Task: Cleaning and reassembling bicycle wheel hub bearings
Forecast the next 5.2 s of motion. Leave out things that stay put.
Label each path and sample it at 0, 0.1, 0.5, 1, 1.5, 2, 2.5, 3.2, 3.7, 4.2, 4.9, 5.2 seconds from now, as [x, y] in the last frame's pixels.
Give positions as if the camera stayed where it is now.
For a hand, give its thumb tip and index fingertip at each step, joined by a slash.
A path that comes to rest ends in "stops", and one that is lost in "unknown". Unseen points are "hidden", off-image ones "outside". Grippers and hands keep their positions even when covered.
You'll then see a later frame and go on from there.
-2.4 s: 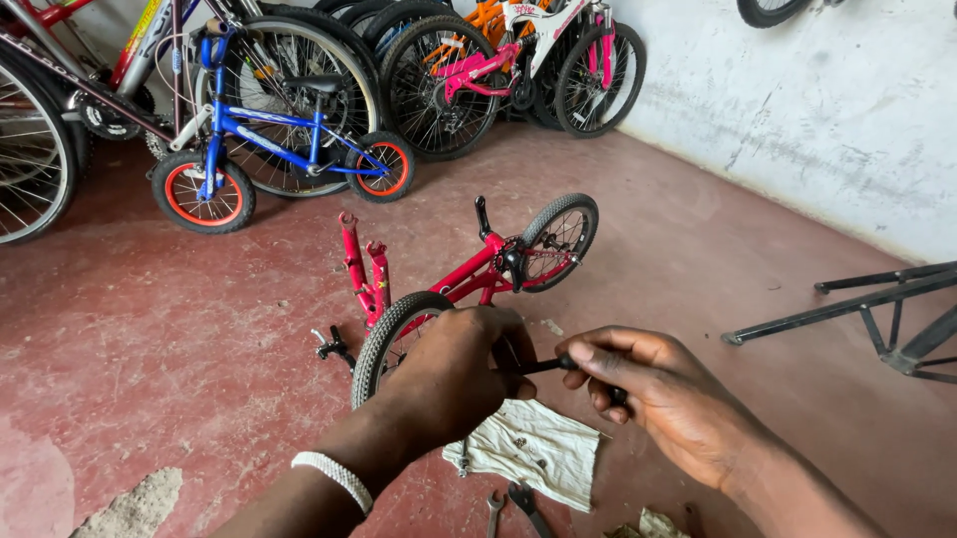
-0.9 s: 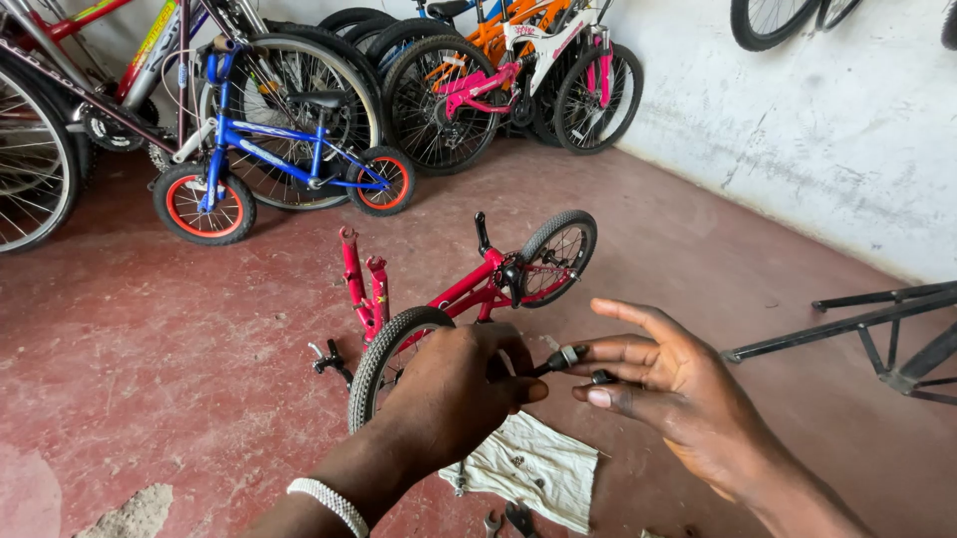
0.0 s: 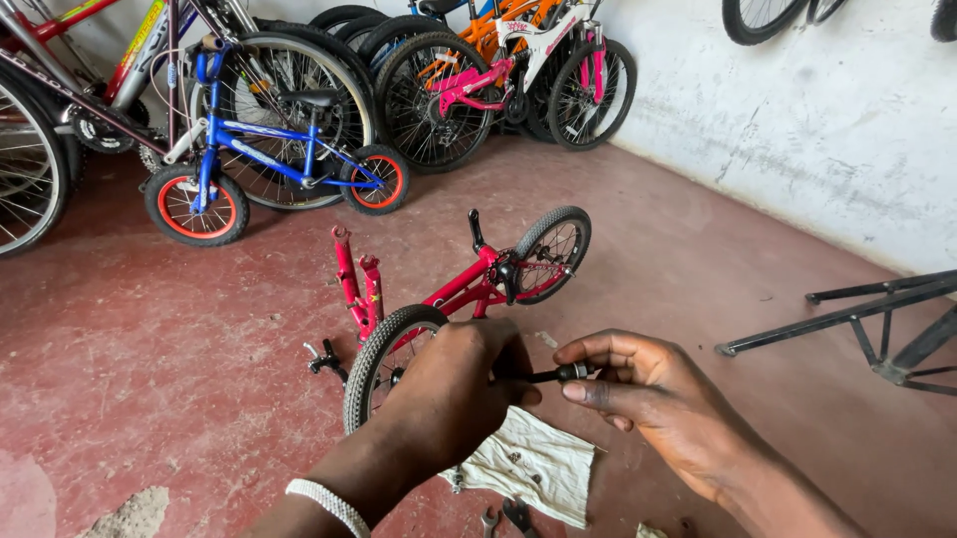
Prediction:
left hand: [527, 394]/[511, 384] [521, 382]/[519, 392] [500, 378]/[516, 383] [506, 371]/[522, 380] [497, 368]/[520, 377] [539, 387]/[517, 397] [525, 394]/[517, 393] stops
right hand: [566, 390]/[556, 361] [568, 387]/[555, 359] [567, 389]/[556, 350] [583, 350]/[568, 349] [577, 351]/[564, 377] [567, 363]/[560, 406] [574, 383]/[570, 367] [572, 361]/[556, 385] [574, 386]/[557, 349] [579, 380]/[571, 353] [568, 386]/[556, 375] [571, 360]/[559, 391]

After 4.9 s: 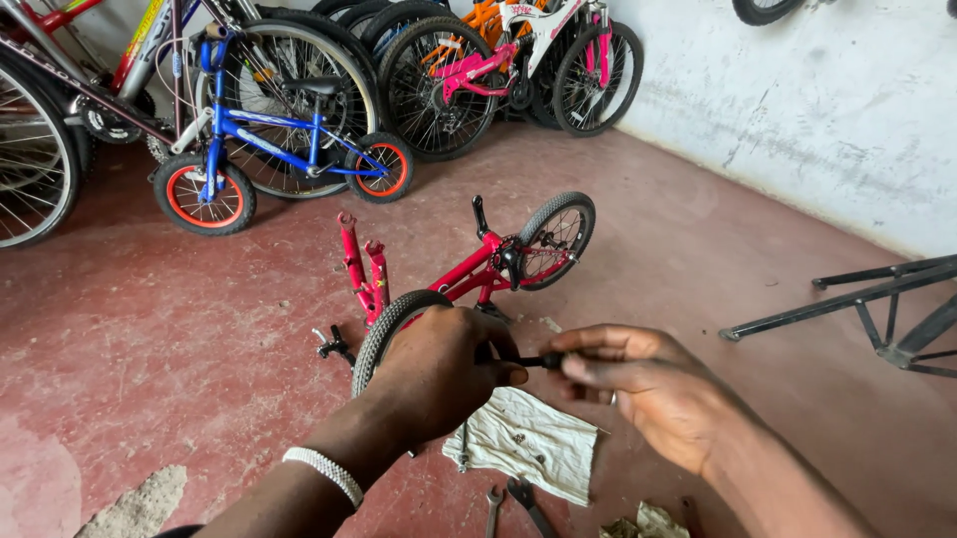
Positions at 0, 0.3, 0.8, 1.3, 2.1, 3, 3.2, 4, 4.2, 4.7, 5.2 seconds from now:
black threaded axle with cone: [525, 362] [530, 363] [534, 357] [527, 368] [533, 352] [525, 343] [519, 320] [520, 330] [511, 331] [519, 346] [529, 346]
silver lock nut: [573, 359] [575, 361] hidden hidden [612, 388] hidden hidden hidden hidden [579, 394] [591, 383]
left hand: [519, 376]/[512, 372] [521, 377]/[512, 374] [517, 366]/[506, 377] [540, 392]/[514, 369] [524, 358]/[509, 363] [518, 349]/[508, 364] [505, 333]/[514, 341] [497, 340]/[514, 346] [496, 343]/[503, 351] [509, 356]/[503, 362] [505, 358]/[497, 375]
right hand: [567, 365]/[555, 356] [570, 341]/[558, 370] [562, 349]/[553, 353] [566, 357]/[553, 358] [573, 331]/[562, 356] [541, 329]/[552, 360] [548, 376]/[557, 370] [536, 350]/[541, 356] [549, 344]/[539, 364] [541, 344]/[526, 357] [549, 340]/[542, 349]

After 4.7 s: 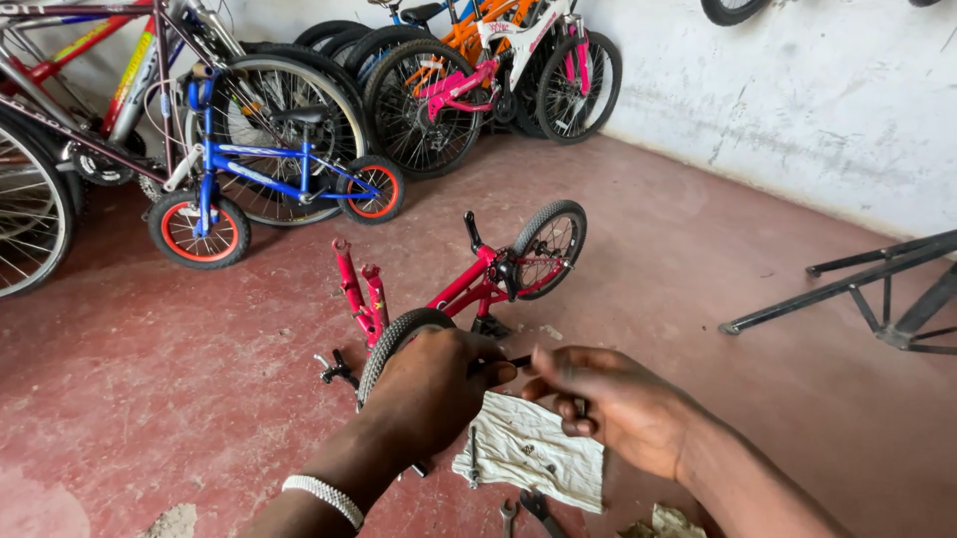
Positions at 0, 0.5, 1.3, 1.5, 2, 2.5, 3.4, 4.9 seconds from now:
black threaded axle with cone: [517, 362] [528, 361] [527, 370] [526, 366] [534, 378] [532, 376] [524, 366] [517, 378]
left hand: [509, 372]/[504, 379] [505, 375]/[498, 392] [511, 376]/[504, 392] [510, 377]/[502, 394] [508, 381]/[519, 387] [514, 386]/[515, 390] [511, 375]/[515, 375] [511, 381]/[511, 397]
right hand: [539, 359]/[526, 372] [547, 354]/[540, 362] [545, 367]/[531, 366] [554, 357]/[538, 369] [554, 346]/[548, 375] [552, 348]/[558, 378] [551, 333]/[545, 358] [569, 388]/[565, 363]

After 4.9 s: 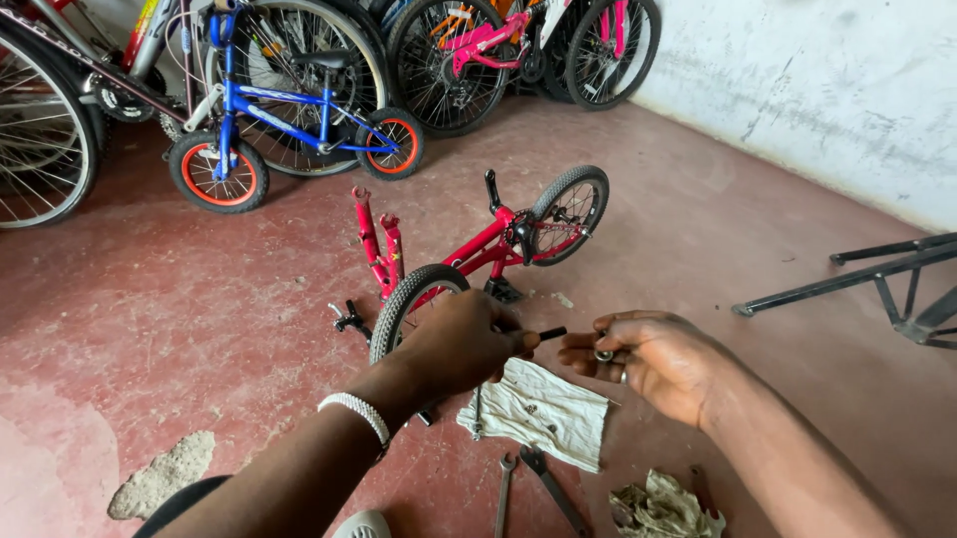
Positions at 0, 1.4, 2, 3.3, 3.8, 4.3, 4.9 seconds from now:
black threaded axle with cone: [538, 336] [534, 352] [541, 300] [547, 281] [557, 322] [560, 331] [561, 331]
small black cone nut: [600, 335] [601, 334] hidden [609, 348] [618, 352] stops
left hand: [532, 339]/[531, 354] [555, 344]/[536, 379] [578, 341]/[560, 348] [569, 301]/[561, 322] [549, 333]/[558, 355] [562, 337]/[555, 349] [562, 334]/[555, 352]
right hand: [588, 350]/[586, 326] [581, 354]/[568, 331] [577, 347]/[572, 333] [573, 315]/[574, 315] [584, 309]/[584, 317] [587, 312]/[588, 311] [579, 316]/[578, 314]

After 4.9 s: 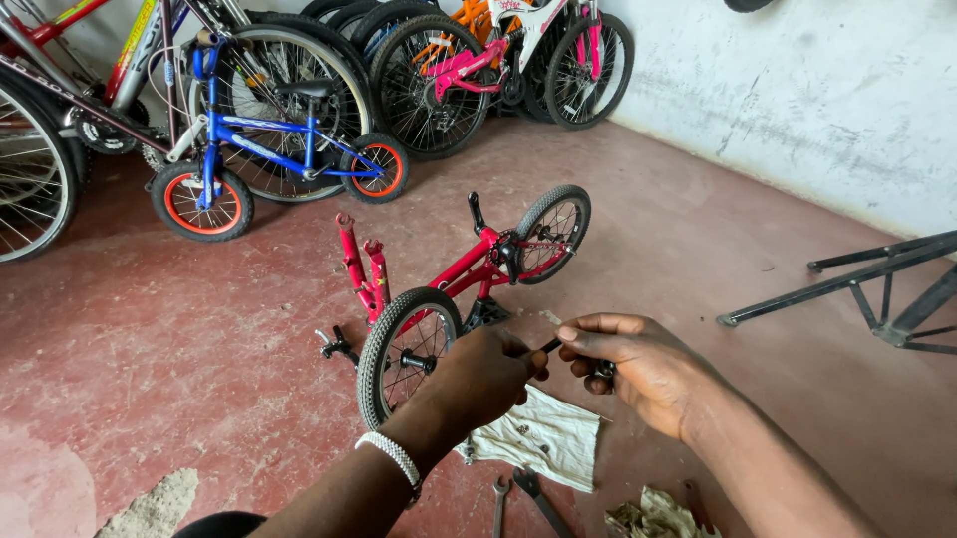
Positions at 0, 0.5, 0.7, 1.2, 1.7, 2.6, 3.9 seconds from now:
silver lock nut: hidden [582, 356] [584, 341] [582, 339] [580, 337] [573, 326] [535, 342]
small black cone nut: [603, 369] hidden hidden hidden [617, 354] hidden hidden
left hand: [544, 353]/[539, 371] [543, 358]/[544, 379] [544, 359]/[543, 382] [543, 362]/[540, 384] [546, 357]/[542, 381] [544, 363]/[544, 375] [524, 369]/[516, 387]
right hand: [560, 335]/[559, 332] [578, 366]/[559, 335] [580, 355]/[564, 330] [575, 330]/[574, 327] [583, 337]/[584, 333] [599, 289]/[604, 334] [611, 287]/[599, 328]

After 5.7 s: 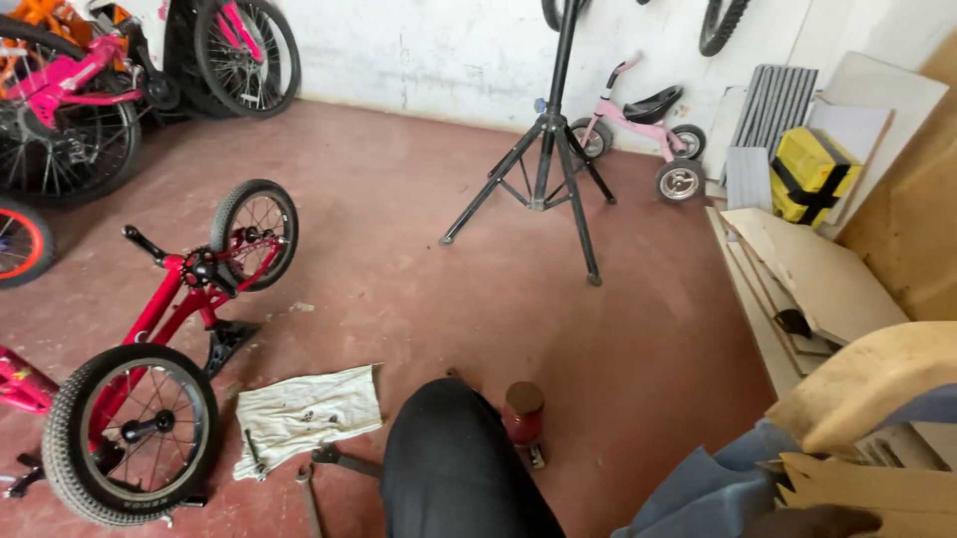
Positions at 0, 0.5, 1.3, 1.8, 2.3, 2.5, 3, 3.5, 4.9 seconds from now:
dark steel threaded axle: [253, 453] [253, 453] [253, 453] [253, 453] [253, 453] [254, 435] [255, 390] [262, 383] [278, 372]
small black cone nut: hidden hidden hidden hidden hidden [314, 386] [299, 378] [279, 367] [296, 361]

